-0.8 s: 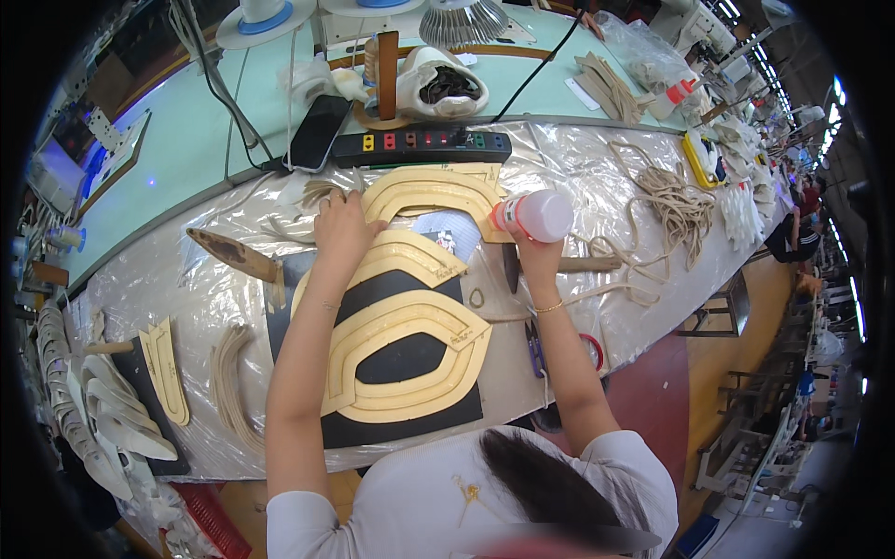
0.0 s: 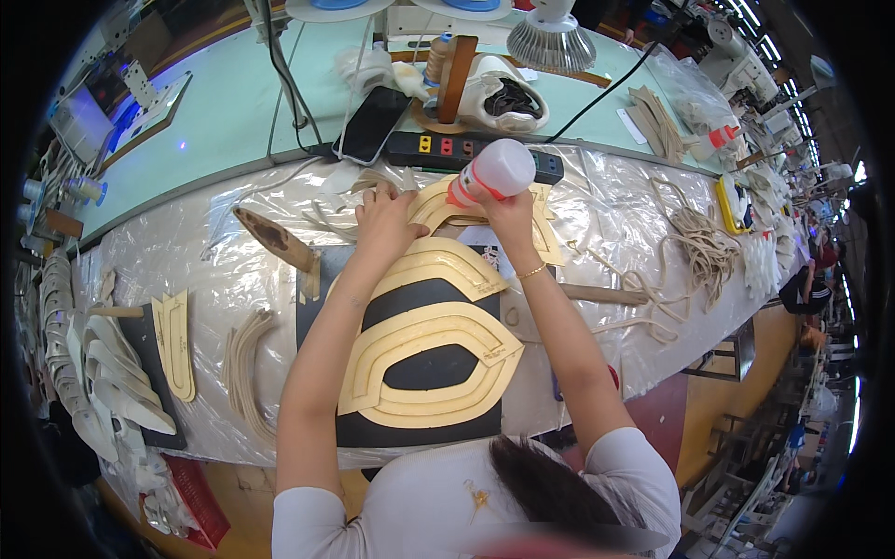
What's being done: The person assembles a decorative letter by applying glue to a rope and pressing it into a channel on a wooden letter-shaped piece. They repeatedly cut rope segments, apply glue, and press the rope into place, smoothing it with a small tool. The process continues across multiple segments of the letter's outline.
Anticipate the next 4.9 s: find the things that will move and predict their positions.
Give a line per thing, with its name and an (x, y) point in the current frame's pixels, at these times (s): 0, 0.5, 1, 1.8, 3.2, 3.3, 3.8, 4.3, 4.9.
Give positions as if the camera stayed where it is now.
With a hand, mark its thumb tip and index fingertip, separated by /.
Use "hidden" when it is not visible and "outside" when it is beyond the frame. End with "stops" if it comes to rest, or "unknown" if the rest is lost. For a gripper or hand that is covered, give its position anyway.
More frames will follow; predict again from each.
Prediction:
glue bottle with red label and nozzle: (492, 173) (532, 160) (659, 363) (651, 374) stops
curved grooved tan template: (482, 198) (465, 197) (493, 193) (423, 318) (612, 309) (601, 314) (496, 276) (436, 285) (444, 369)
curved grooved tan template: (441, 407) (441, 407) (441, 407) (441, 407) (446, 403) (444, 413) (442, 329) hidden hidden
left hand: (422, 232)/(413, 195) (425, 227)/(408, 182) (437, 199)/(433, 163) (374, 372)/(345, 330) (417, 426)/(424, 378) (418, 438)/(420, 389) (466, 318)/(433, 279) (385, 335)/(398, 309) (189, 342)/(156, 335)
right hand: (465, 188)/(480, 166) (567, 146)/(531, 140) (649, 353)/(669, 340) (471, 278)/(475, 238) (599, 363)/(623, 325) (588, 368)/(614, 327) (486, 363)/(525, 320) (483, 341)/(469, 329) (519, 385)/(515, 373)

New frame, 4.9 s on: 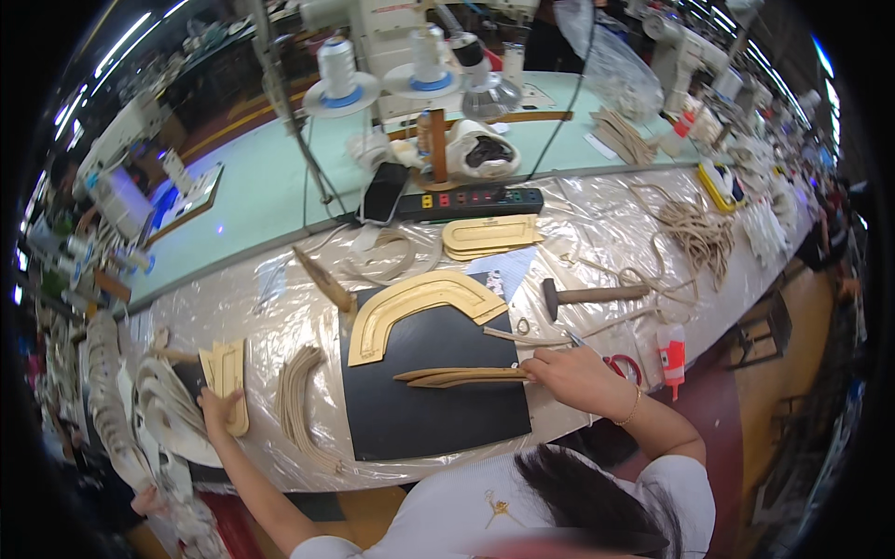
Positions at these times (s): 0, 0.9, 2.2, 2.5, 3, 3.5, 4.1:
curved grooved tan template: (468, 375) (454, 301) (414, 342) (447, 380) (436, 328) (419, 344) (478, 326)
stack of small U-shaped tan templates: (227, 384) (336, 349) (463, 358) (470, 363) (486, 340) (473, 358) (528, 347)
thin rubber band: hidden hidden (557, 258) (571, 254) (552, 289) (514, 355) (539, 348)
left hand: (240, 395)/(208, 389) (314, 364)/(287, 349) (428, 372)/(416, 342) (433, 390)/(434, 368) (458, 372)/(448, 330) (429, 373)/(432, 345) (482, 362)/(485, 321)
right hand: (536, 379)/(531, 369) (495, 345)/(473, 353) (561, 259)/(567, 258) (564, 257)/(568, 254) (482, 353)/(483, 345) (556, 333)/(549, 333) (537, 372)/(506, 310)

